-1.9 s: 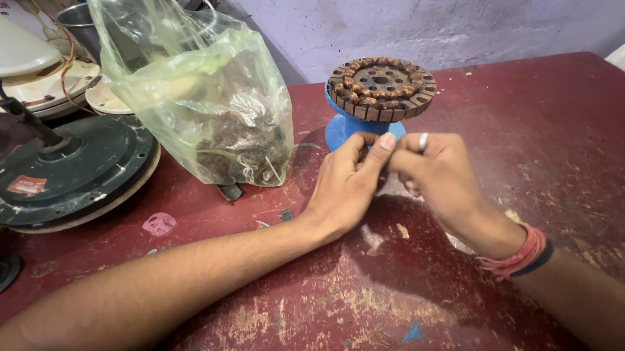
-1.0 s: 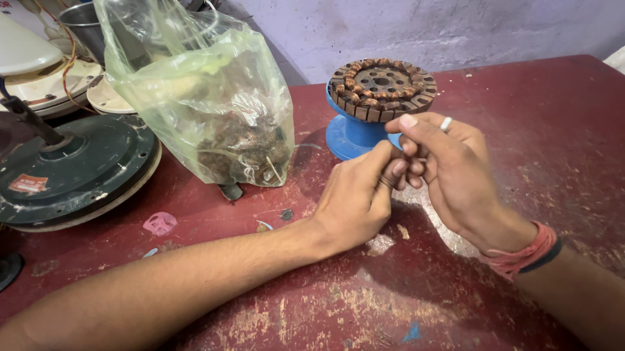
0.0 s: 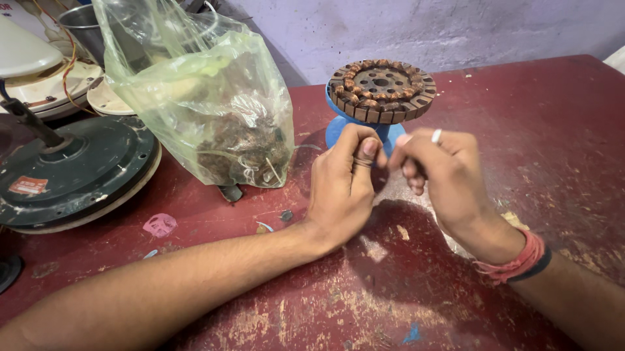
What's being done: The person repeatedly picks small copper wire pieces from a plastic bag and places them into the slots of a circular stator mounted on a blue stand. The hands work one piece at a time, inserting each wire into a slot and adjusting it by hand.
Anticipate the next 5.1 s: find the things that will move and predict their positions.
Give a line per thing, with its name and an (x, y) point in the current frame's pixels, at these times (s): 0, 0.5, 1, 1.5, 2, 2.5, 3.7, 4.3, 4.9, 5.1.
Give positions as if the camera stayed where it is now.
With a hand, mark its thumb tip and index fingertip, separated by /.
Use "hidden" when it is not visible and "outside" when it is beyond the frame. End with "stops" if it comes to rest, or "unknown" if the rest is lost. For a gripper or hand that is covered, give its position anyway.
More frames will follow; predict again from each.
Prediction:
thin copper wire piece: (364, 163) (377, 161) (375, 170) (374, 164) (370, 164) (372, 169) (378, 162) (393, 178) (379, 166) (377, 164)
left hand: (376, 143)/(382, 147) (385, 142)/(380, 171) (381, 150)/(385, 155) (386, 146)/(385, 169) (380, 139)/(381, 156) (385, 145)/(387, 155) (380, 140)/(383, 159) (397, 156)/(395, 171) (389, 146)/(364, 175) (387, 142)/(372, 166)
right hand: (400, 140)/(390, 159) (404, 151)/(401, 163) (404, 132)/(389, 152) (429, 139)/(427, 147) (384, 170)/(382, 182) (399, 145)/(390, 165) (377, 183)/(377, 194) (408, 132)/(403, 147) (412, 156)/(414, 174) (374, 178)/(376, 193)

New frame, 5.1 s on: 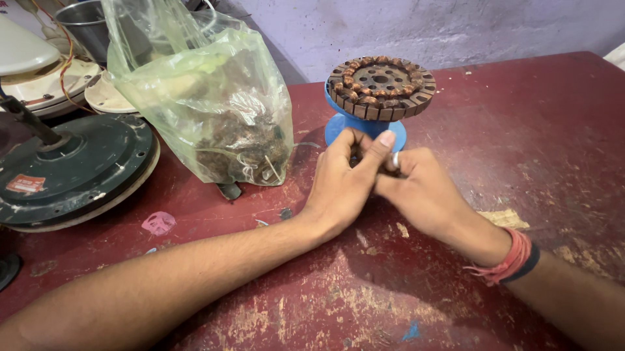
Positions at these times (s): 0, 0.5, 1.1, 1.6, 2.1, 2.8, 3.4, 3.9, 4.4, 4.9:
thin copper wire piece: (376, 160) (364, 164) (362, 157) (356, 151) (370, 156) (371, 157) (367, 167) (369, 157) (359, 145) (353, 139)
left hand: (386, 138)/(371, 162) (366, 147)/(381, 138) (361, 132)/(354, 156) (360, 130)/(355, 152) (377, 134)/(366, 169) (381, 136)/(377, 160) (373, 141)/(371, 144) (375, 135)/(384, 152) (360, 129)/(359, 167) (356, 124)/(351, 158)
right hand: (374, 174)/(376, 190) (400, 134)/(390, 155) (394, 131)/(382, 155) (390, 140)/(365, 138) (415, 136)/(413, 154) (396, 168)/(397, 184) (394, 138)/(383, 153) (392, 150)/(367, 116) (416, 117)/(393, 120) (397, 145)/(407, 161)

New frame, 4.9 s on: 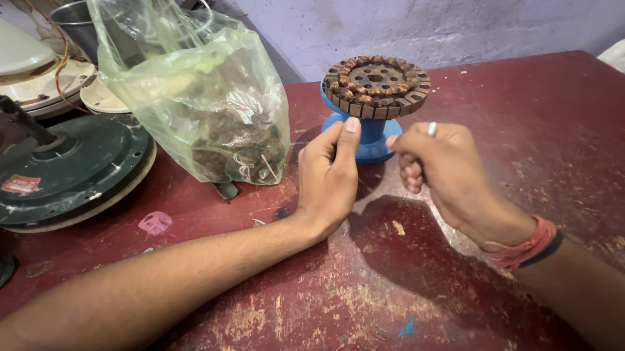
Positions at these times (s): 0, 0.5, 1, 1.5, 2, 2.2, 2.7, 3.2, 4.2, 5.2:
thin copper wire piece: (350, 137) (328, 61) hidden hidden hidden hidden hidden hidden hidden hidden
thin copper wire piece: hidden hidden hidden hidden hidden (390, 106) (391, 122) (381, 139) (393, 150) (367, 144)
left hand: (353, 122)/(347, 156) (326, 45)/(332, 83) (190, 67)/(191, 71) (181, 0)/outside (374, 150)/(364, 123) (372, 145)/(357, 133) (370, 156)/(360, 148) (368, 155)/(362, 147) (389, 164)/(388, 156) (356, 137)/(365, 154)
right hand: (393, 142)/(403, 158) (374, 157)/(366, 168) (349, 182)/(349, 194) (386, 149)/(380, 159) (396, 110)/(401, 95) (393, 101)/(400, 97) (397, 102)/(412, 112) (387, 119)/(401, 128) (403, 123)/(400, 138) (381, 140)/(373, 147)

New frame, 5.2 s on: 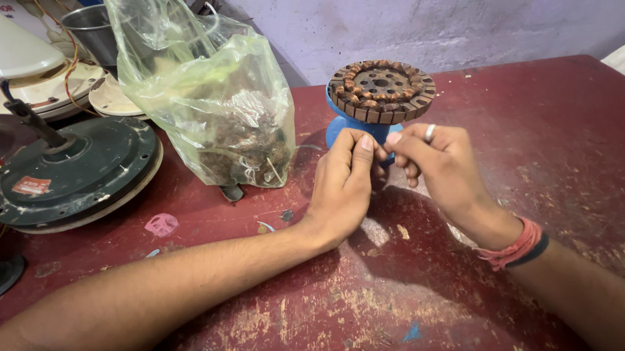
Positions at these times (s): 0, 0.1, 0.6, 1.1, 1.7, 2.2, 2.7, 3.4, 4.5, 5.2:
thin copper wire piece: (377, 145) (375, 143) (382, 156) (390, 174) (371, 166) (391, 175) (390, 172) (363, 154) (378, 170) (374, 161)
left hand: (367, 137)/(374, 155) (367, 140)/(373, 153) (386, 152)/(389, 155) (394, 165)/(400, 157) (383, 147)/(395, 143) (399, 161)/(400, 164) (393, 160)/(398, 159) (359, 138)/(360, 156) (384, 151)/(390, 156) (377, 140)/(372, 151)
right hand: (391, 141)/(383, 148) (389, 141)/(381, 141) (393, 133)/(386, 130) (417, 118)/(407, 124) (398, 158)/(397, 169) (402, 134)/(383, 136) (401, 142)/(397, 151) (390, 145)/(377, 145) (396, 144)/(375, 142) (418, 119)/(414, 135)

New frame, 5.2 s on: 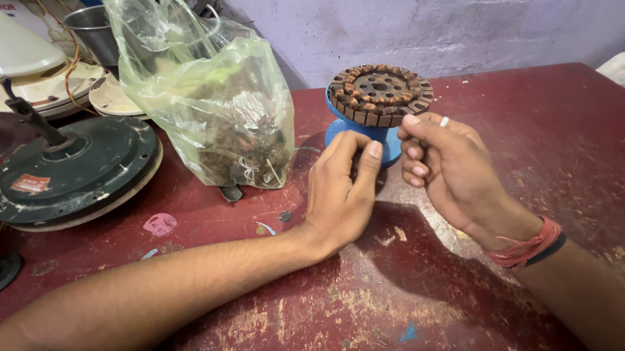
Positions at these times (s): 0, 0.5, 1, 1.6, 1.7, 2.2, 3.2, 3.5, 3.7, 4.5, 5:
thin copper wire piece: (372, 163) (360, 164) (369, 166) (365, 167) (361, 165) (372, 168) (370, 167) (373, 171) (377, 176) (365, 164) (377, 171)
left hand: (375, 142)/(370, 154) (365, 144)/(371, 151) (371, 151)/(368, 142) (373, 144)/(378, 150) (370, 143)/(375, 152) (378, 148)/(375, 154) (376, 144)/(377, 151) (382, 149)/(385, 153) (388, 154)/(389, 153) (365, 151)/(362, 148) (382, 152)/(378, 170)
right hand: (416, 122)/(411, 138) (389, 152)/(380, 164) (406, 132)/(379, 133) (387, 152)/(386, 170) (389, 146)/(383, 164) (394, 140)/(371, 143) (417, 134)/(416, 146) (413, 142)/(413, 156) (410, 150)/(408, 165) (378, 152)/(368, 144) (414, 126)/(407, 132)

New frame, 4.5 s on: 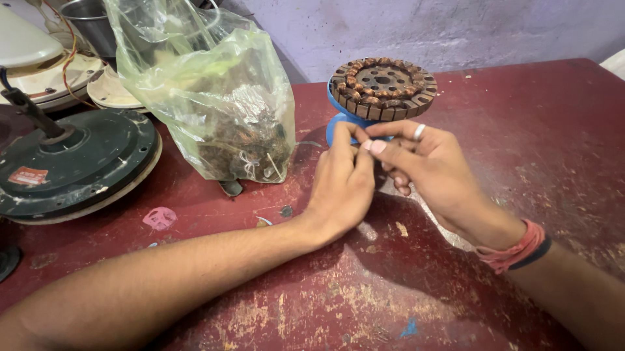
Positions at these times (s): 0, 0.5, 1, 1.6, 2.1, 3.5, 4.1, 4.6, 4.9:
thin copper wire piece: (366, 157) (378, 164) (371, 163) (381, 170) (375, 162) (377, 167) (395, 198) (399, 184) (392, 185)
left hand: (366, 144)/(363, 140) (384, 145)/(379, 163) (378, 139)/(380, 143) (386, 154)/(389, 161) (380, 147)/(386, 158) (389, 153)/(370, 176) (403, 208)/(377, 210) (408, 194)/(386, 200) (414, 206)/(396, 210)
right hand: (380, 145)/(370, 136) (417, 118)/(410, 124) (403, 144)/(405, 158) (400, 136)/(378, 130) (416, 132)/(424, 145) (428, 108)/(446, 134) (416, 119)/(403, 142) (393, 143)/(382, 149) (379, 149)/(366, 156)

